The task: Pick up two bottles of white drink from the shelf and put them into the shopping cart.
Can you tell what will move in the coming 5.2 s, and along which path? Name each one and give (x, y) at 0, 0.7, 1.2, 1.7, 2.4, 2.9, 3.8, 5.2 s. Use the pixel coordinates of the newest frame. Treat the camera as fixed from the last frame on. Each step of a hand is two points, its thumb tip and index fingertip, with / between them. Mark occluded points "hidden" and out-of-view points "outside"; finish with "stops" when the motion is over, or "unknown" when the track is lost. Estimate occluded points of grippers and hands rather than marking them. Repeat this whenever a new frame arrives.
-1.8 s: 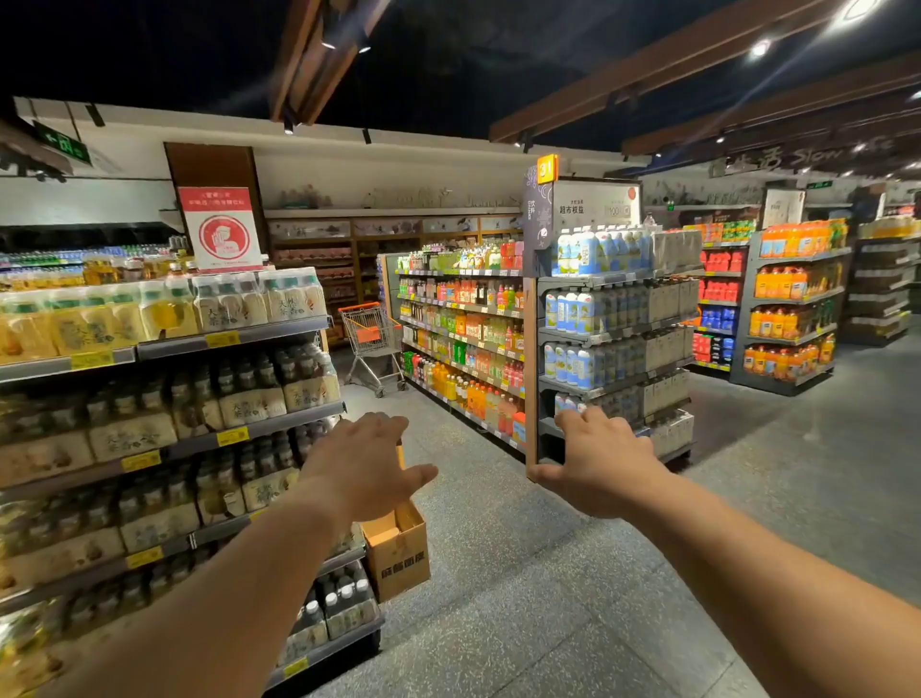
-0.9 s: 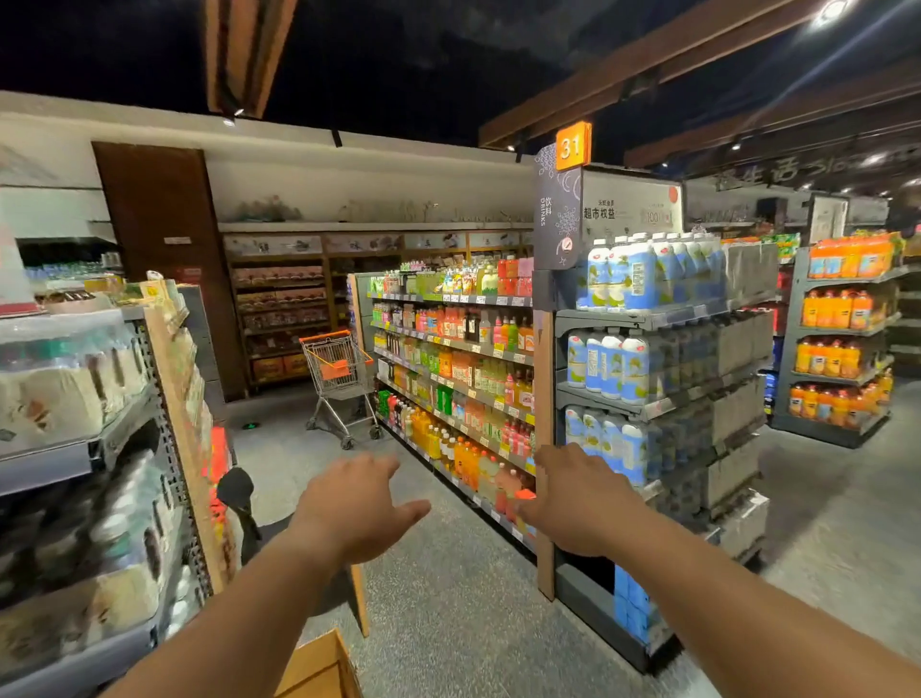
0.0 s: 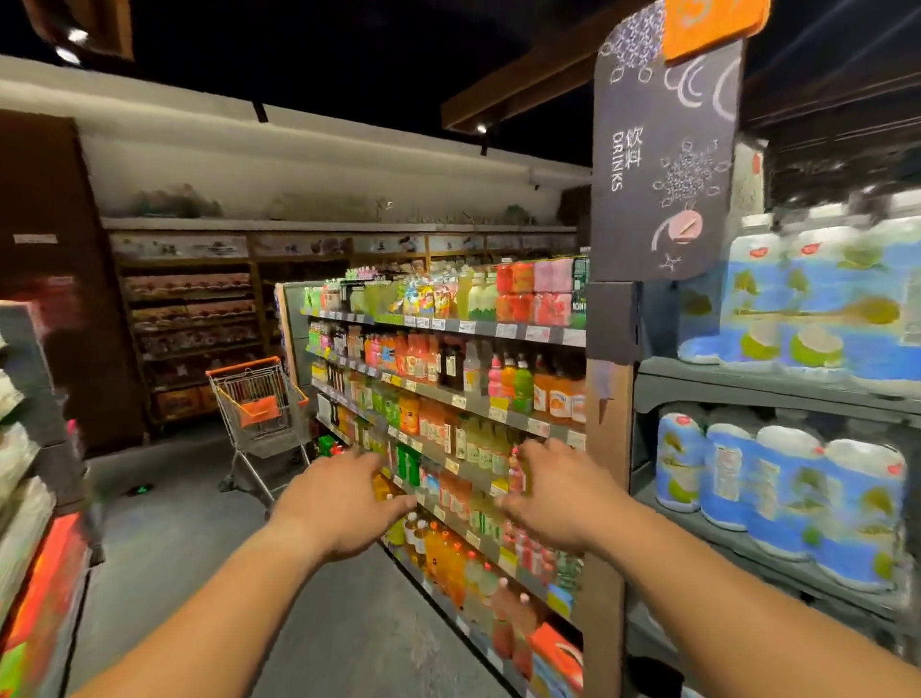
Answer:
cream-white drink bottle: (476, 299) (476, 299) (476, 299) (469, 310) (466, 297) (418, 294) (236, 322) (252, 369)
greenish-white drink bottle: (491, 299) (491, 299) (491, 299) (483, 312) (481, 300) (431, 295) (258, 319) (261, 367)
left hand: (419, 493)/(384, 459) (428, 352)/(423, 338) (449, 318)/(448, 305) (473, 296)/(480, 280) (473, 290)/(471, 288) (428, 277)/(426, 280) (245, 309)/(235, 313) (256, 362)/(251, 362)
right hand: (493, 491)/(517, 446) (446, 357)/(466, 344) (453, 325)/(472, 314) (475, 291)/(486, 277) (472, 293)/(489, 289) (427, 280)/(443, 278) (252, 310)/(266, 309) (256, 363)/(264, 363)

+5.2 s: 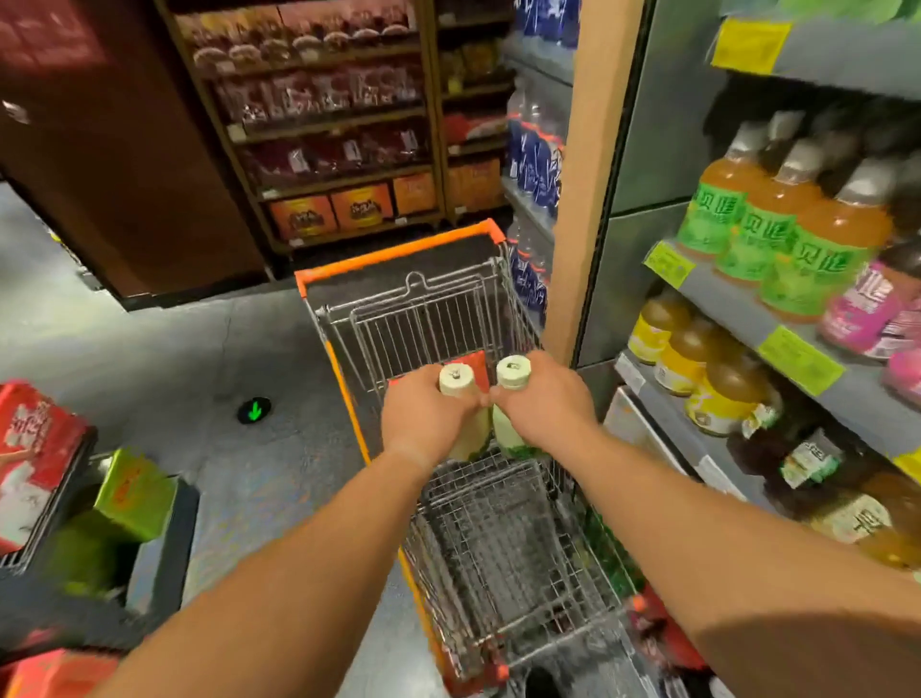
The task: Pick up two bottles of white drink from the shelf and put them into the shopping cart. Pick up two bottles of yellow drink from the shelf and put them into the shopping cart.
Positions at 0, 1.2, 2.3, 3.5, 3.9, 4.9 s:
cream-white drink bottle: (465, 414) (487, 421) stops
left hand: (491, 390)/(467, 393) (499, 421)/(482, 416) (636, 119)/(596, 83) unknown
right hand: (486, 385)/(519, 373) (502, 412)/(521, 395) outside unknown

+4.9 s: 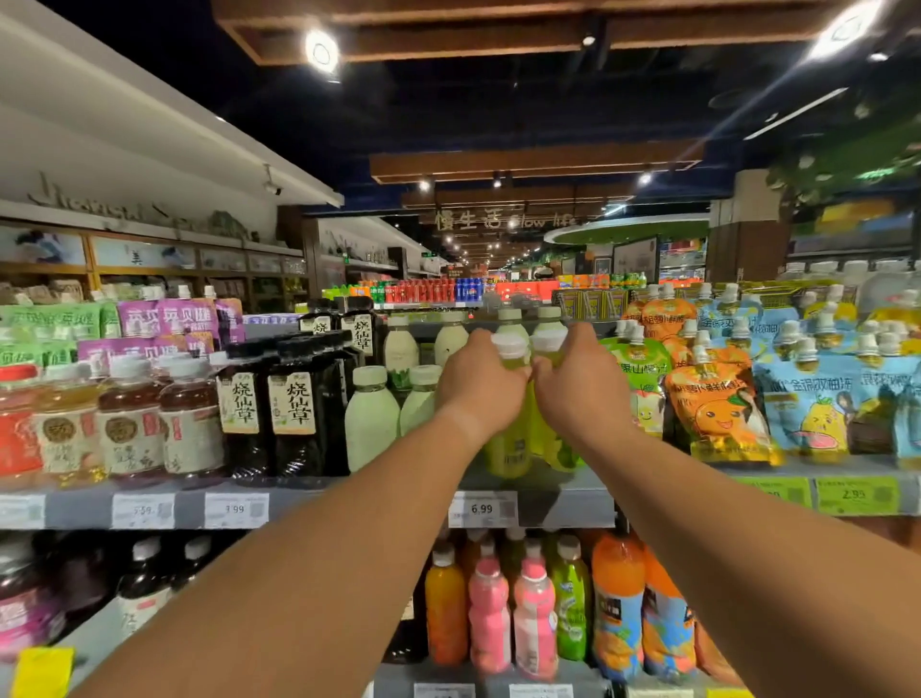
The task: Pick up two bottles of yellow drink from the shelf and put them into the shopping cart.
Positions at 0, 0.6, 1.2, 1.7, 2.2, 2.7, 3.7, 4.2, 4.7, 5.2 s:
yellow drink bottle: (508, 410) outside outside outside outside outside hidden hidden hidden hidden
yellow drink bottle: (554, 403) (30, 464) outside outside outside outside hidden hidden hidden hidden
yellow drink bottle: hidden hidden hidden hidden hidden hidden hidden (462, 403) (462, 403) (485, 404)
yellow drink bottle: hidden hidden hidden hidden hidden hidden hidden (485, 406) (485, 406) (517, 393)
left hand: (527, 361)/(500, 348) outside outside outside outside outside outside (71, 511)/(77, 472) (338, 408)/(321, 377) (498, 339)/(479, 313)
right hand: (542, 355)/(563, 343) outside/(22, 342) outside outside outside outside outside (105, 529)/(141, 532) (390, 436)/(433, 428) (499, 360)/(531, 358)

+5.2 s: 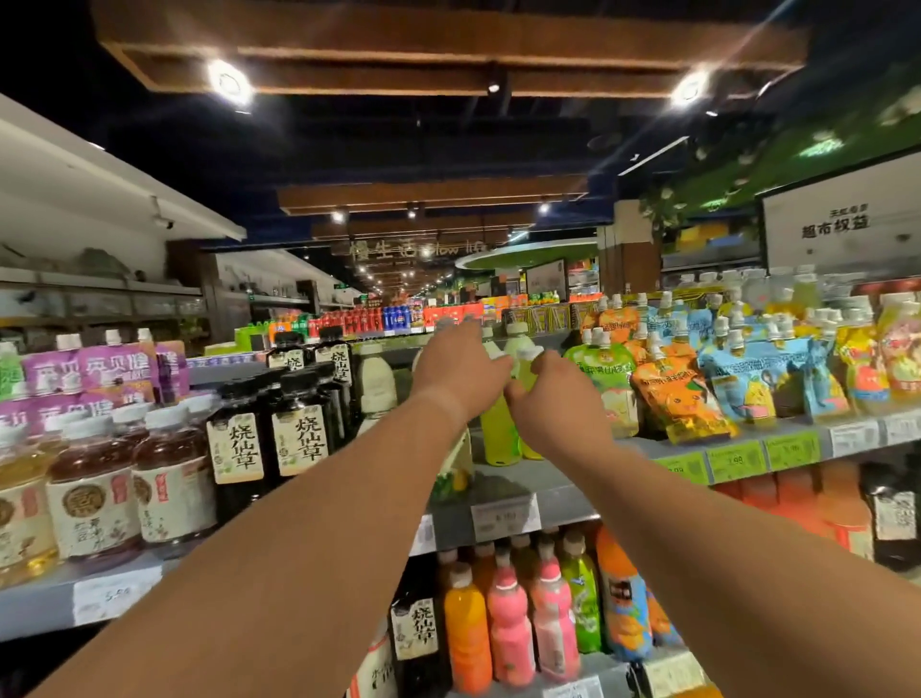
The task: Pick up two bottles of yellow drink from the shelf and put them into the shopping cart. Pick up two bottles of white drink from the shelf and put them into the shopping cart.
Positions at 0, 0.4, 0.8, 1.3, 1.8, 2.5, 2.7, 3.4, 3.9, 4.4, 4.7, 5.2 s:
yellow drink bottle: (499, 417) (506, 421) (511, 408) (450, 383) hidden hidden hidden hidden hidden hidden hidden hidden
yellow drink bottle: (530, 403) (541, 409) (544, 403) (512, 371) hidden hidden hidden hidden hidden hidden hidden hidden
left hand: (508, 355)/(480, 333) (509, 368)/(475, 347) (514, 368)/(488, 363) (442, 283)/(419, 294) unknown
right hand: (510, 374)/(535, 370) (531, 368)/(550, 356) (522, 372)/(543, 361) (465, 300)/(484, 296) unknown

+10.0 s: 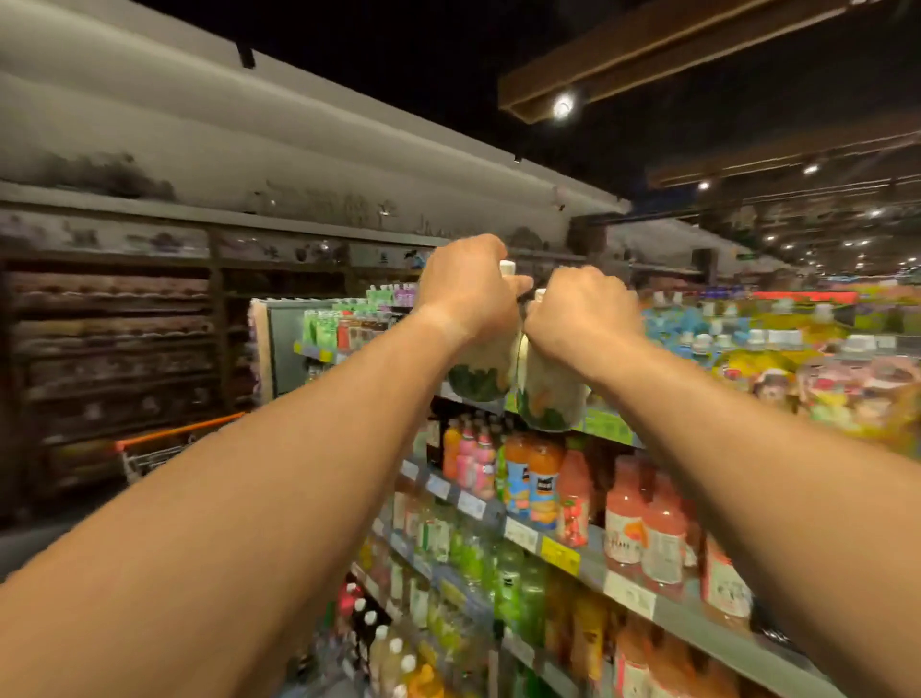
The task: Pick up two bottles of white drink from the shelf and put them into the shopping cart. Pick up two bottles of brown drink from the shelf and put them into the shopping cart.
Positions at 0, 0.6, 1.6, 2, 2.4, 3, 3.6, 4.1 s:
white drink bottle: (485, 353) (227, 417) (216, 437) (237, 479) (245, 526) (246, 524) (209, 453) hidden
white drink bottle: (550, 374) (276, 427) (234, 436) (247, 480) (253, 522) (254, 515) (214, 440) hidden
left hand: (530, 274)/(505, 271) (260, 375)/(240, 366) (226, 430)/(218, 425) (234, 476)/(232, 475) (241, 522)/(240, 518) (240, 522)/(241, 517) (227, 417)/(226, 413) (248, 382)/(254, 375)
right hand: (533, 303)/(557, 294) (265, 385)/(282, 380) (235, 426)/(238, 423) (250, 474)/(250, 468) (253, 514)/(254, 514) (255, 511)/(257, 506) (234, 406)/(240, 407) (249, 370)/(260, 371)

